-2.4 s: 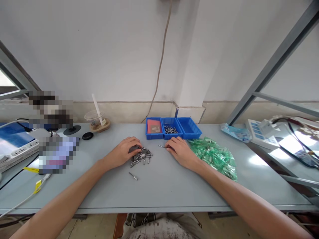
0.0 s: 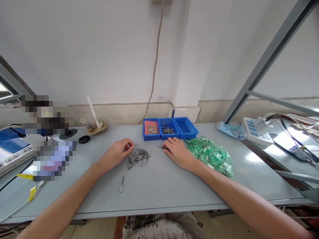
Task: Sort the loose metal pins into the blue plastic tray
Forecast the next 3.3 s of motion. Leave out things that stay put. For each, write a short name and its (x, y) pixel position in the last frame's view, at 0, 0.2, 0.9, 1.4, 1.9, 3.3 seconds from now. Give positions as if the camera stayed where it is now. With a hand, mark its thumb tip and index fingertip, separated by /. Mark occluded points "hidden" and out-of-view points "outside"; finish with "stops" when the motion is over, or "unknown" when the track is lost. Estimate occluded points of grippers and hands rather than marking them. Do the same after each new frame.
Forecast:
left hand: (133, 146)/(132, 149) (132, 147)/(131, 149) (134, 144)/(137, 145) (132, 146)/(136, 147) (136, 147)/(140, 146) (138, 153)/(142, 151)

